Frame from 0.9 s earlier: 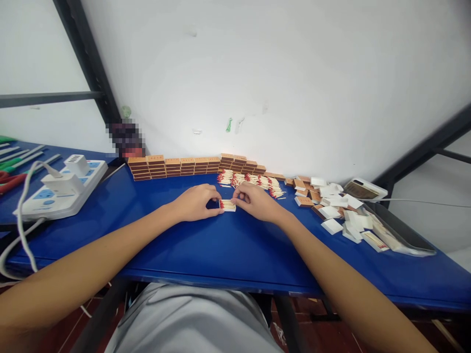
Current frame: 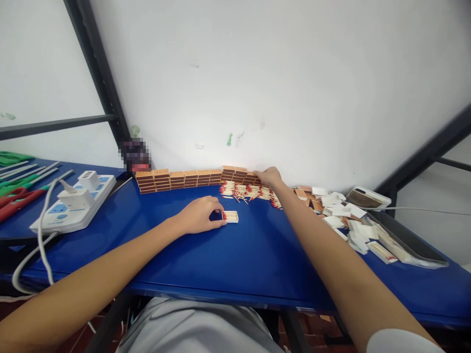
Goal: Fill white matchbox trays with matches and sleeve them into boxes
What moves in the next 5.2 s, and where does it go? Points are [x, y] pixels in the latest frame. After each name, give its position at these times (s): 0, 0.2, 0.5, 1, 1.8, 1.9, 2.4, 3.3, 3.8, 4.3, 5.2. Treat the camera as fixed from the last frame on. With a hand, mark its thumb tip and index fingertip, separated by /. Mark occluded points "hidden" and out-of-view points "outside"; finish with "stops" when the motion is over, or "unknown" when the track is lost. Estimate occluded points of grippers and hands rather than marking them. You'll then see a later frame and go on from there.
white matchbox tray filled with matches: [231, 217] [231, 216] [230, 210] [229, 204] [228, 199] [228, 199] [230, 197] [233, 204] [228, 220] hidden hidden
brown matchbox sleeve: hidden [256, 173] [251, 189] [242, 199] [243, 199] [242, 199] [245, 198] [246, 206] [236, 219] [234, 218] [167, 167]
left hand: [226, 222]/[224, 216] [225, 221]/[223, 216] [227, 216]/[224, 212] [226, 210]/[224, 205] [227, 204]/[224, 198] [227, 203]/[224, 198] [228, 204]/[225, 198] [232, 214]/[227, 203] [235, 230]/[231, 205] [237, 233]/[232, 207] [173, 168]/[171, 166]
right hand: [253, 172]/[260, 175] [257, 170]/[262, 174] [255, 184]/[257, 191] [243, 193]/[246, 201] [241, 194]/[246, 204] [241, 193]/[246, 204] [244, 187]/[245, 192] [243, 192]/[237, 197] [232, 198]/[222, 210] [228, 200]/[219, 213] [246, 192]/[240, 189]

